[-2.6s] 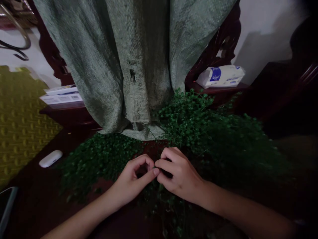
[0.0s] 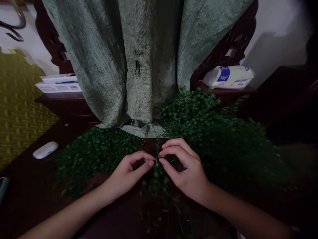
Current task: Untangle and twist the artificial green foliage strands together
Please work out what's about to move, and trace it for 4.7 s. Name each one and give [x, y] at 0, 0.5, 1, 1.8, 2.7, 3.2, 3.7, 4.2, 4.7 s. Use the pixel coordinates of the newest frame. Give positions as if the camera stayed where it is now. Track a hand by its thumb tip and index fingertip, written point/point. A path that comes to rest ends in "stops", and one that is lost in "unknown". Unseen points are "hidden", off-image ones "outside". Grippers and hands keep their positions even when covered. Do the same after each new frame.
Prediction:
leafy green artificial foliage strand: [161, 189] [172, 210] [183, 233] [304, 197] [249, 163] [249, 163] hidden hidden hidden
thin green artificial foliage sprig: hidden [165, 171] [165, 171] [165, 171] [165, 171] [165, 171] [163, 177] [169, 181] [167, 183]
right hand: [165, 158]/[162, 158] [173, 149]/[167, 148] [191, 159]/[182, 147] unknown

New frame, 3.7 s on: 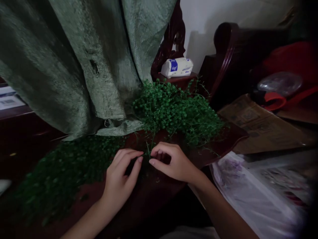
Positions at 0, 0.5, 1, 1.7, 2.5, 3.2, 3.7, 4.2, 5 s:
thin green artificial foliage sprig: [146, 154] [152, 155] [151, 158] [151, 159] [151, 161] [147, 155] [151, 157] [151, 158] [151, 161]
left hand: [140, 160]/[144, 156] [148, 170]/[154, 164] [149, 169]/[152, 164] [148, 170]/[151, 166] [151, 173]/[149, 180] [138, 161]/[139, 166] [143, 164]/[146, 161] unknown
right hand: [150, 163]/[150, 160] [153, 166]/[152, 160] [153, 164]/[149, 161] [151, 166]/[150, 169] [154, 173]/[156, 177] [162, 164]/[164, 168] [176, 144]/[175, 139] [134, 145]/[123, 143] [153, 164]/[153, 158]

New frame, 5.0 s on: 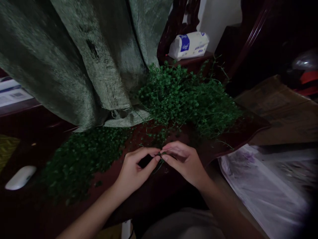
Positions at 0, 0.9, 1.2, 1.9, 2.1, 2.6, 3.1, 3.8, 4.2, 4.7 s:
thin green artificial foliage sprig: [160, 154] [157, 154] [158, 156] [162, 157] [162, 156] [159, 156] [153, 157] [152, 160] stops
left hand: [158, 158]/[162, 154] [155, 161]/[155, 166] [156, 163]/[156, 168] [152, 160]/[153, 166] [154, 159]/[157, 162] [153, 160]/[157, 164] [147, 153]/[151, 156] [150, 151]/[151, 147] [140, 145]/[141, 146] [113, 135]/[109, 129]
right hand: [162, 157]/[162, 151] [161, 161]/[157, 163] [162, 163]/[159, 167] [172, 157]/[167, 160] [171, 158]/[167, 155] [166, 156]/[167, 148] [158, 154]/[158, 150] [153, 152]/[149, 149] [159, 154]/[152, 148] [187, 152]/[183, 148]

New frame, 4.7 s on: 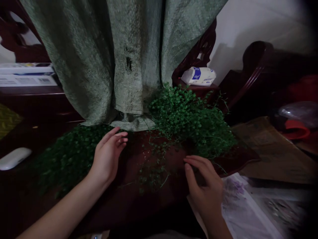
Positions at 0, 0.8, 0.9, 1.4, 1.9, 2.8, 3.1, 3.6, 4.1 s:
thin green artificial foliage sprig: [155, 169] [167, 173] [167, 171] [165, 173] [162, 173] [160, 171] [159, 173] [158, 174] [157, 170]
left hand: [123, 136]/[120, 129] [167, 193]/[173, 194] [166, 184]/[174, 183] [162, 179]/[163, 178] [161, 179]/[167, 178] [162, 184]/[164, 182] [163, 183]/[158, 190] [164, 191]/[161, 198] [163, 189]/[163, 193]
right hand: [188, 167]/[184, 162] [177, 173]/[176, 168] [176, 174]/[175, 169] [170, 177]/[170, 178] [167, 180]/[166, 179] [167, 182]/[164, 187] [165, 180]/[164, 190] [167, 188]/[171, 196] [165, 188]/[171, 193]

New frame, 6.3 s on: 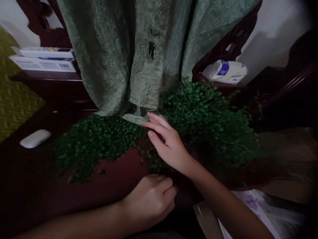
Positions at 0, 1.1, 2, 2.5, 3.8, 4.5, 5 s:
thin green artificial foliage sprig: [157, 159] [156, 151] [157, 163] [164, 159] [159, 158] [159, 157] [159, 162]
left hand: [174, 192]/[173, 196] [148, 143]/[149, 152] [148, 151]/[141, 161] [137, 131]/[142, 133] [152, 140]/[153, 138] [147, 142]/[149, 143] [151, 151]/[149, 154]
right hand: [151, 132]/[141, 127] [155, 141]/[150, 143] [154, 152]/[157, 160] [163, 136]/[167, 145] [153, 137]/[154, 141] [154, 143]/[152, 148] [154, 152]/[159, 160]

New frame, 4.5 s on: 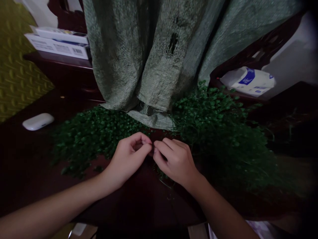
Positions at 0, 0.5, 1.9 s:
thin green artificial foliage sprig: [161, 165] [161, 171] [163, 171]
left hand: [151, 146]/[152, 147] [153, 156]/[151, 159] [148, 140]/[151, 137]
right hand: [158, 148]/[155, 152] [157, 159]/[160, 168] [157, 140]/[153, 136]

